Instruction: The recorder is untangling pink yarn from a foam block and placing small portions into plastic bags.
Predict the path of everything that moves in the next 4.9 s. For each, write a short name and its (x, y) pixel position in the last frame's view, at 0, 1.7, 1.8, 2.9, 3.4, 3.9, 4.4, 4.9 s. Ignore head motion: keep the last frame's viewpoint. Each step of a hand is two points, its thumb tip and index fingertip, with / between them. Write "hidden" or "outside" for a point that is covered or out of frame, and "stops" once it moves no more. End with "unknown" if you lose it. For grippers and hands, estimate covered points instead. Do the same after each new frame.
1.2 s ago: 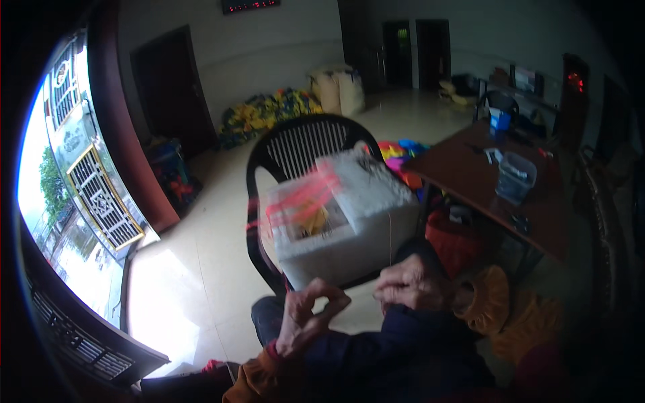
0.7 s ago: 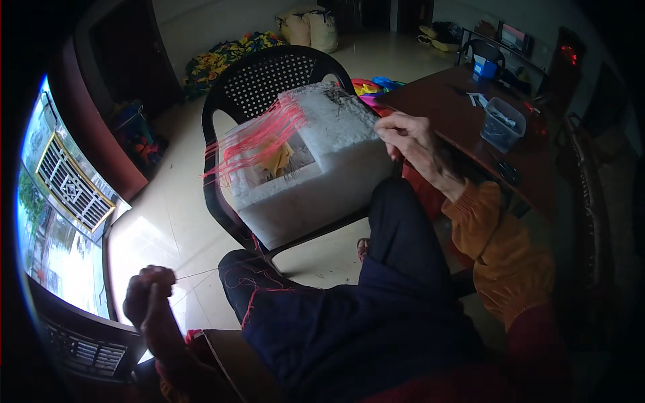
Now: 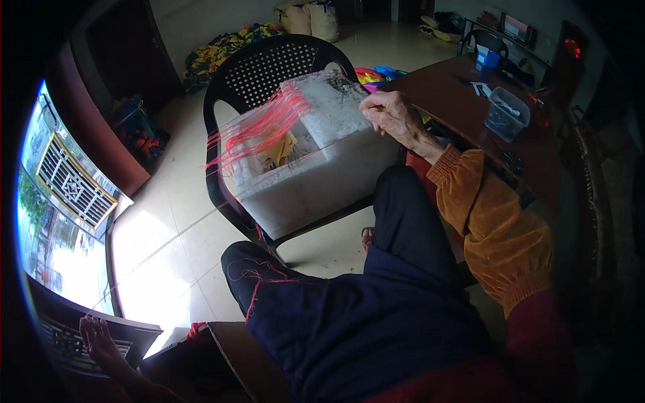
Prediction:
single pink thread with needle: (230, 199) (214, 190) (213, 188) (215, 154) (216, 160) (208, 205) (355, 9) hidden
left hand: (91, 324)/(83, 312) (100, 308)/(98, 301) (101, 306)/(100, 300) (132, 271)/(136, 270) (133, 280)/(138, 279) (175, 231)/(169, 216) (187, 226)/(193, 222) (198, 259)/(205, 262)
right hand: (368, 112)/(364, 116) (359, 106)/(367, 107) (358, 102)/(366, 104) (319, 68)/(321, 69) (314, 76)/(316, 76) (218, 181)/(208, 183) (431, 23)/(427, 25) (434, 152)/(433, 157)

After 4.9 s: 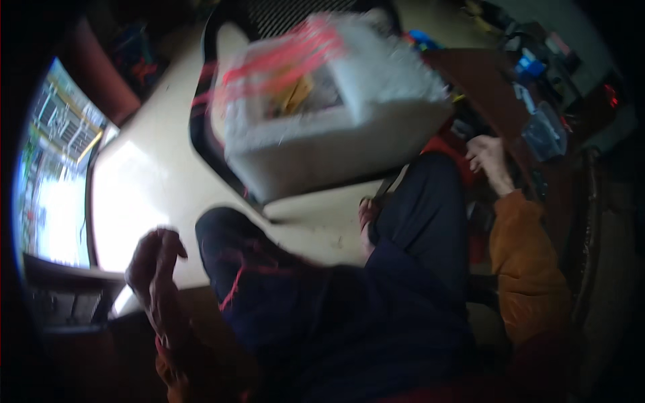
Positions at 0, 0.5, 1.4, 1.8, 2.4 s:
tangled bunch of pink threads: (244, 269) (244, 269) (254, 280) (266, 282) (285, 276)
left hand: (165, 237)/(174, 238) (180, 292)/(185, 288) (231, 309)/(229, 303) (236, 319)/(235, 312) (232, 316)/(235, 309)
right hand: (470, 145)/(467, 150) (324, 259)/(327, 255) (455, 175)/(452, 183) (271, 234)/(273, 227) (473, 101)/(458, 101)

